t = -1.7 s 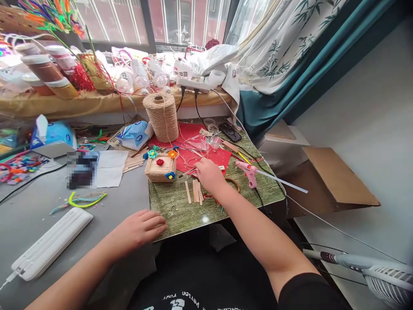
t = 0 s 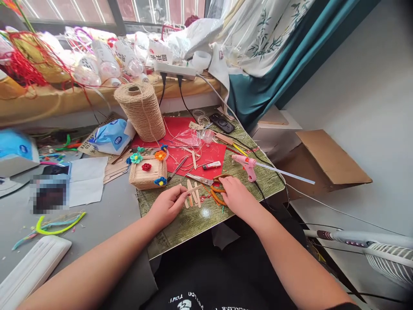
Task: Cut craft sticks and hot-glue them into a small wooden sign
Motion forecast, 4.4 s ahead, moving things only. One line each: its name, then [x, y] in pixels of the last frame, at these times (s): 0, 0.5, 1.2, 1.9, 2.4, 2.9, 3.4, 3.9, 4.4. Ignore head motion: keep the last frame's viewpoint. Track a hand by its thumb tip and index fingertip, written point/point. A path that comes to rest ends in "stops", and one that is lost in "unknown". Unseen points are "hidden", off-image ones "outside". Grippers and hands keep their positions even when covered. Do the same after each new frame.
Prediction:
orange-handled scissors: [212, 184] [234, 190] [210, 229] [207, 229] [200, 235] [202, 233] [203, 232] stops
wooden craft stick: [191, 190] [188, 188] [189, 196] [179, 196] [184, 210] stops
left hand: [188, 194]/[187, 199] [182, 193]/[177, 203] [181, 195]/[182, 211] [175, 197]/[176, 215] [185, 209]/[186, 227] [187, 208]/[186, 226] [188, 209]/[188, 225] stops
right hand: [226, 193]/[217, 181] [231, 202]/[231, 192] [211, 252]/[202, 245] [200, 258]/[194, 242] [195, 261]/[191, 248] [197, 253]/[193, 248] [196, 245]/[194, 248] [194, 238]/[195, 247] [195, 239]/[199, 249]

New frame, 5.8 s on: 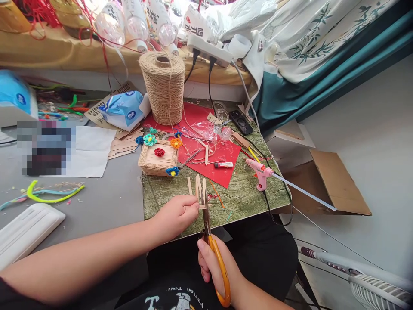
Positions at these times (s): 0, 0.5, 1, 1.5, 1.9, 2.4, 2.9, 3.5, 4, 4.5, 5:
orange-handled scissors: [208, 235] [211, 234] [235, 214] [230, 209] [225, 212] [219, 223] [211, 233] stops
wooden craft stick: [198, 207] [199, 208] [209, 216] [207, 220] [202, 207] [201, 195] [199, 203] [197, 207] stops
left hand: [199, 207]/[190, 218] [200, 206]/[188, 217] [208, 215]/[200, 229] [210, 224]/[204, 234] [211, 211]/[200, 210] [200, 196]/[192, 205] [200, 204]/[188, 213] [200, 209]/[198, 222] stops
right hand: [199, 238]/[201, 253] [200, 236]/[203, 253] [216, 219]/[215, 218] [213, 214]/[213, 218] [209, 218]/[211, 218] [213, 238]/[204, 234] [205, 255]/[199, 245] [200, 260]/[193, 243] [202, 258]/[193, 244] stops

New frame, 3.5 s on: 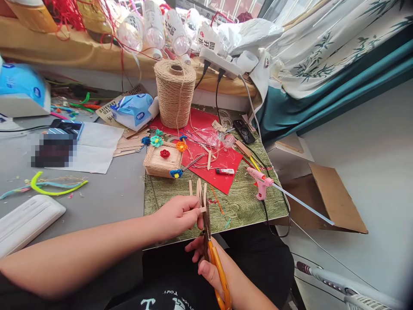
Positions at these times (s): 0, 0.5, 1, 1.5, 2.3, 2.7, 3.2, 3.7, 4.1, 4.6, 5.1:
orange-handled scissors: [208, 239] [209, 239] [209, 238] [208, 238] [209, 238] [210, 239] [209, 239] [210, 240] [223, 229] [233, 209] [229, 208]
wooden craft stick: [199, 210] [198, 210] [198, 209] [198, 209] [198, 210] [199, 209] [199, 211] [199, 212] [202, 203] [199, 203] [184, 201]
left hand: [202, 213]/[198, 225] [201, 214]/[201, 225] [201, 212]/[201, 224] [201, 212]/[200, 224] [200, 214]/[201, 224] [201, 214]/[201, 225] [203, 213]/[202, 226] [202, 214]/[193, 226] [205, 205]/[197, 218] [197, 203]/[199, 204] [182, 195]/[182, 197]
right hand: [200, 264]/[192, 246] [202, 262]/[191, 248] [201, 260]/[192, 249] [201, 260]/[192, 248] [199, 244]/[201, 256] [199, 243]/[202, 256] [200, 245]/[202, 259] [198, 246]/[204, 261] [212, 235]/[219, 245] [234, 216]/[238, 221] [233, 217]/[237, 220]

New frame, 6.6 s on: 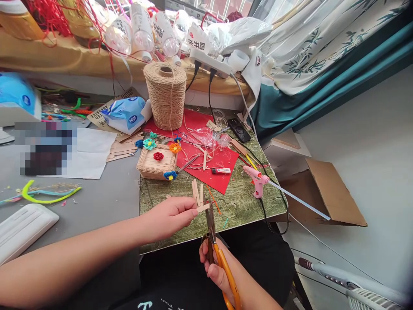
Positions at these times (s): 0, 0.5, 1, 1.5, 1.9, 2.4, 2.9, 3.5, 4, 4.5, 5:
orange-handled scissors: [214, 241] [208, 241] [206, 241] [206, 240] [206, 239] [205, 222] [195, 201] [192, 200] [191, 199] [195, 198] [196, 201]
wooden craft stick: [201, 208] [199, 212] [198, 213] [197, 212] [196, 212] [192, 197] [188, 178] stops
left hand: [201, 211]/[185, 221] [200, 215]/[195, 227] [201, 213]/[192, 226] [200, 213]/[194, 225] [199, 215]/[191, 225] [194, 199]/[186, 210] [191, 180]/[175, 191] [188, 179]/[171, 189] [186, 179]/[170, 187] [188, 173]/[176, 188] [188, 173]/[173, 189]
right hand: [209, 269]/[204, 257] [201, 266]/[199, 256] [199, 267]/[198, 257] [199, 261]/[197, 256] [198, 259]/[198, 256] [195, 231]/[201, 240] [185, 211]/[188, 216] [186, 208]/[189, 216] [185, 209]/[184, 216] [186, 205]/[186, 212] [186, 209]/[190, 217]

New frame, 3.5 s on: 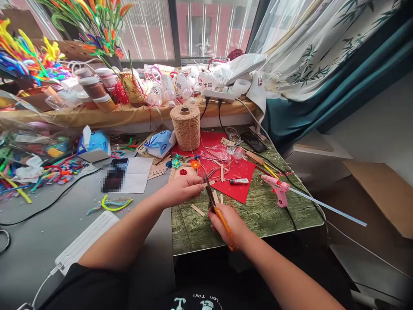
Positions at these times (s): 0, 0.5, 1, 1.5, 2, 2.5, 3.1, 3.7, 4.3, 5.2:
orange-handled scissors: [214, 207] [212, 206] [216, 205] [217, 207] [244, 197] [238, 194] [235, 195] [218, 211] stops
wooden craft stick: [206, 184] [206, 184] [205, 182] [206, 184] [216, 193] [215, 198] [209, 188] stops
left hand: [207, 186]/[195, 195] [205, 187]/[194, 194] [206, 182]/[199, 195] [206, 182]/[196, 195] [213, 192]/[208, 204] [221, 209]/[215, 208] [212, 187]/[205, 197] [204, 184]/[198, 193] stops
right hand: [209, 213]/[212, 220] [208, 214]/[208, 221] [209, 211]/[209, 217] [209, 214]/[213, 222] [223, 199]/[225, 204] [218, 202]/[222, 204] [220, 204]/[219, 206] [213, 232]/[209, 225] [212, 226]/[209, 224] [208, 222]/[208, 223]

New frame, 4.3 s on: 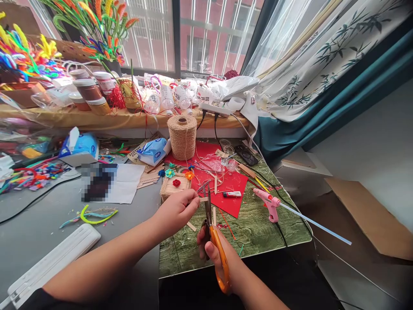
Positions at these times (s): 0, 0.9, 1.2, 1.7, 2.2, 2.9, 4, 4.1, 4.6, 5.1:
orange-handled scissors: [210, 226] [209, 225] [209, 223] [207, 221] [207, 221] [212, 219] [236, 207] stops
wooden craft stick: [202, 200] [202, 199] [201, 199] [200, 198] [199, 197] [197, 198] [195, 222] stops
left hand: [200, 199]/[193, 209] [200, 199]/[193, 209] [199, 199]/[191, 208] [198, 197]/[190, 206] [197, 197]/[189, 206] [196, 197]/[187, 205] [191, 220]/[187, 225] [187, 220]/[186, 224] [186, 223]/[185, 228] [187, 224]/[189, 225]
right hand: [205, 245]/[201, 242] [201, 240]/[201, 240] [199, 229]/[200, 238] [202, 231]/[202, 237] [202, 232]/[203, 238] [205, 228]/[210, 237] [234, 214]/[237, 222] stops

